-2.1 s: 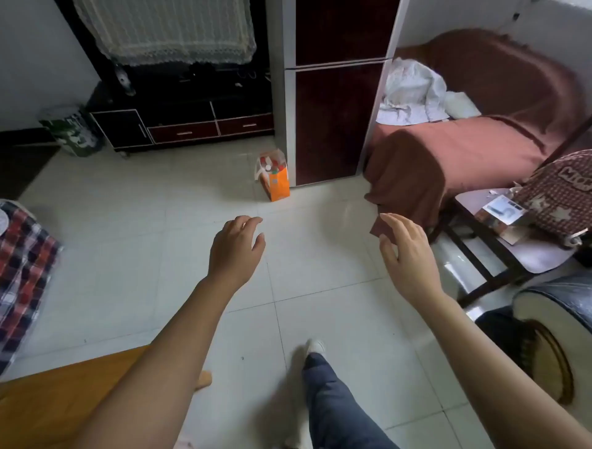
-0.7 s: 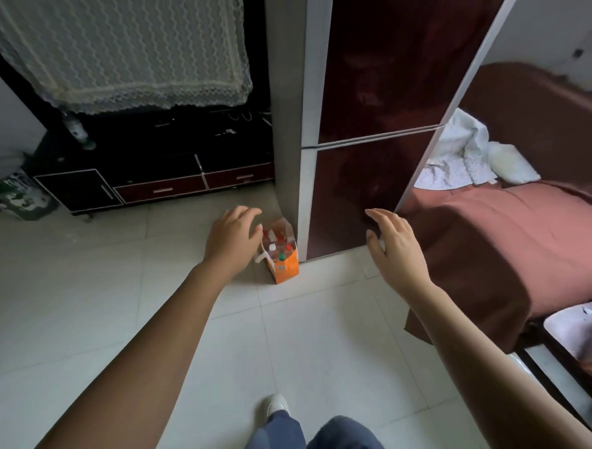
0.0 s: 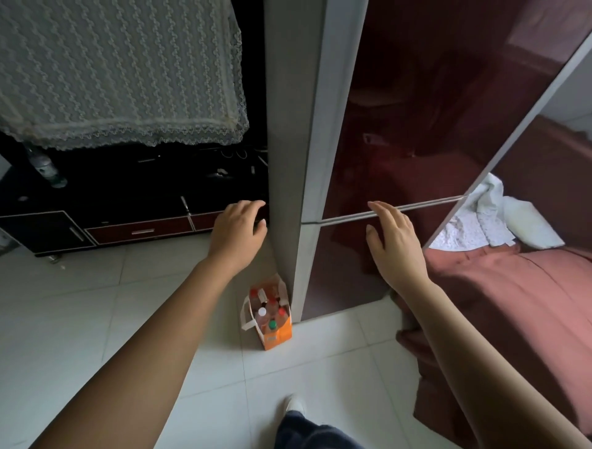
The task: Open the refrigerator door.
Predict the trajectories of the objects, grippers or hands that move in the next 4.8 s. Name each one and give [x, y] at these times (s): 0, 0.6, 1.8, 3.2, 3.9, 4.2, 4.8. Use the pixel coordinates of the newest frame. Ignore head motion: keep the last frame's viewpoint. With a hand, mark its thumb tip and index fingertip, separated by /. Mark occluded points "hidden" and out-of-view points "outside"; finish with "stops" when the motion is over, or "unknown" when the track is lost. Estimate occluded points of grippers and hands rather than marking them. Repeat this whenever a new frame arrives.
dark red upper refrigerator door: [426, 97] [426, 97] [490, 10] [469, 17] [540, 50] outside outside
left hand: [263, 218]/[261, 199] [271, 158]/[269, 142] [306, 77]/[306, 18] [299, 84]/[303, 17] [372, 83]/[392, 11] [445, 88]/[506, 15] outside
right hand: [370, 226]/[371, 202] [371, 161]/[379, 138] [323, 63]/outside [332, 73]/[416, 5] [457, 130]/[544, 75] outside outside

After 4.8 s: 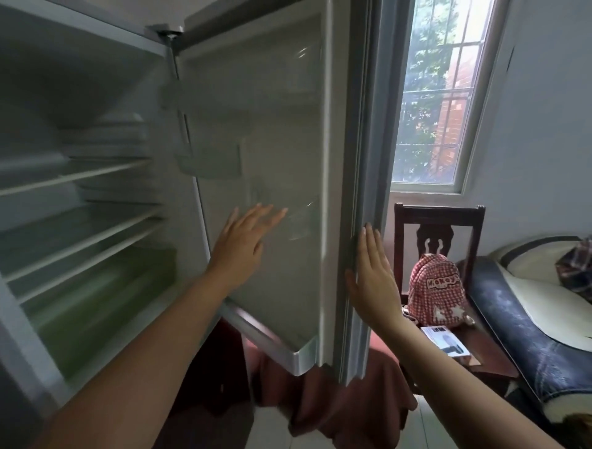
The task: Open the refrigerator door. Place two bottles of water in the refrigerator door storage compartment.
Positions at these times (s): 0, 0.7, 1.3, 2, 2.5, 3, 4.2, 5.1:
dark red upper refrigerator door: [282, 190] [289, 177] [312, 192] stops
left hand: [251, 240]/[280, 203] [313, 217]/[330, 189] [267, 242]/[260, 219] outside outside outside outside outside
right hand: [352, 265]/[363, 227] [373, 235]/[391, 202] [329, 243]/[323, 224] [169, 404]/[156, 388] outside/[136, 434] outside outside outside

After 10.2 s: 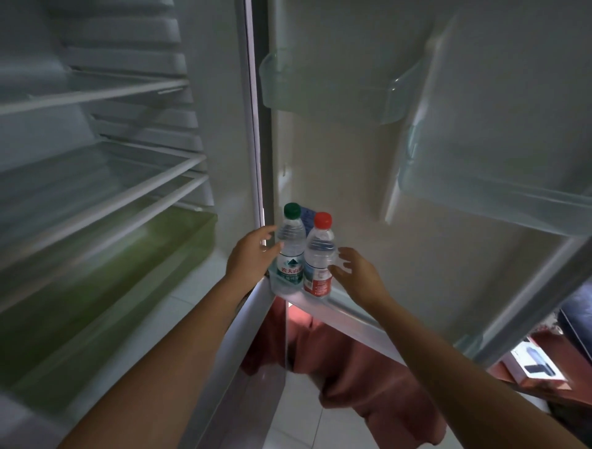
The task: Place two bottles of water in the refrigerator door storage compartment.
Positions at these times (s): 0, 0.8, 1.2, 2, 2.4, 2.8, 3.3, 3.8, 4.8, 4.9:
left hand: [284, 244]/[278, 227] outside outside outside outside outside outside outside outside outside
right hand: [330, 265]/[339, 249] [355, 445]/[334, 411] outside outside outside outside outside outside outside outside

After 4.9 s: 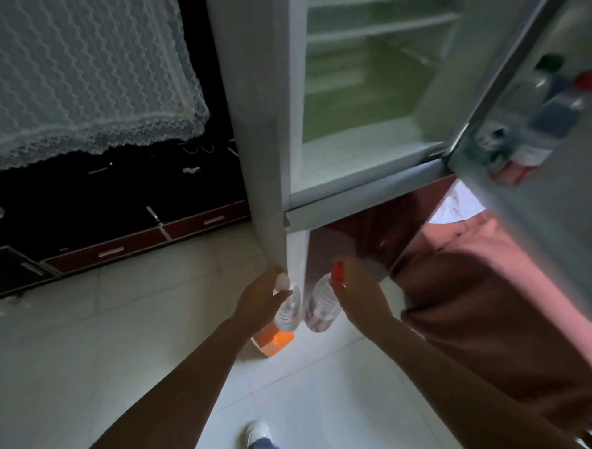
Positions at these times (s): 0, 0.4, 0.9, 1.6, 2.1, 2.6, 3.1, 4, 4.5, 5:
white-capped water bottle: [287, 306] [373, 253] [544, 134] outside [582, 162] [584, 164] [576, 162] [569, 164] stops
red-capped water bottle: [325, 301] [431, 264] outside outside outside outside outside outside stops
left hand: [289, 287]/[285, 273] [384, 233]/[380, 213] [562, 110]/[559, 84] outside outside outside outside outside [437, 160]/[426, 142] [246, 264]/[229, 246]
right hand: [332, 276]/[335, 265] [468, 231]/[471, 211] outside outside outside outside outside outside [548, 175]/[537, 148] [355, 241]/[349, 219]

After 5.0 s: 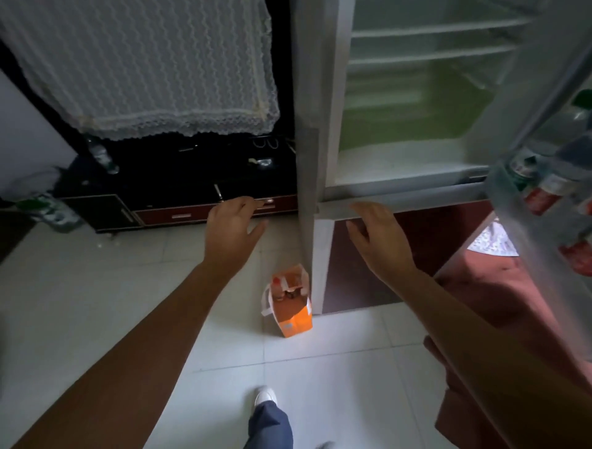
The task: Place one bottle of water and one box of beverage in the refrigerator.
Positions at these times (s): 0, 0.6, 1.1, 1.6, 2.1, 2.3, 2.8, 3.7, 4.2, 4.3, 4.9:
red-capped water bottle: [278, 288] [278, 288] [278, 288] [278, 288] [277, 289] [277, 290] [277, 291] [278, 301] [276, 297] [275, 295] [271, 293]
small beverage carton: [289, 282] [289, 282] [289, 282] [289, 282] [285, 284] [285, 285] [287, 286] [290, 297] [291, 304] [291, 306] [291, 313]
left hand: [265, 221]/[257, 209] [237, 241]/[234, 226] [251, 276]/[250, 265] [269, 288]/[271, 280] [277, 285]/[279, 275] [275, 283]/[277, 275] [275, 285]/[276, 287] [278, 297]/[277, 292] [278, 295]/[275, 287] [277, 293]/[274, 285] [275, 288]/[273, 282]
right hand: [351, 224]/[352, 207] [298, 241]/[303, 233] [294, 274]/[297, 267] [295, 290]/[295, 280] [289, 285]/[287, 278] [284, 282]/[283, 280] [286, 285]/[288, 283] [289, 296]/[291, 288] [293, 309]/[294, 298] [293, 310]/[294, 299] [294, 313]/[294, 307]

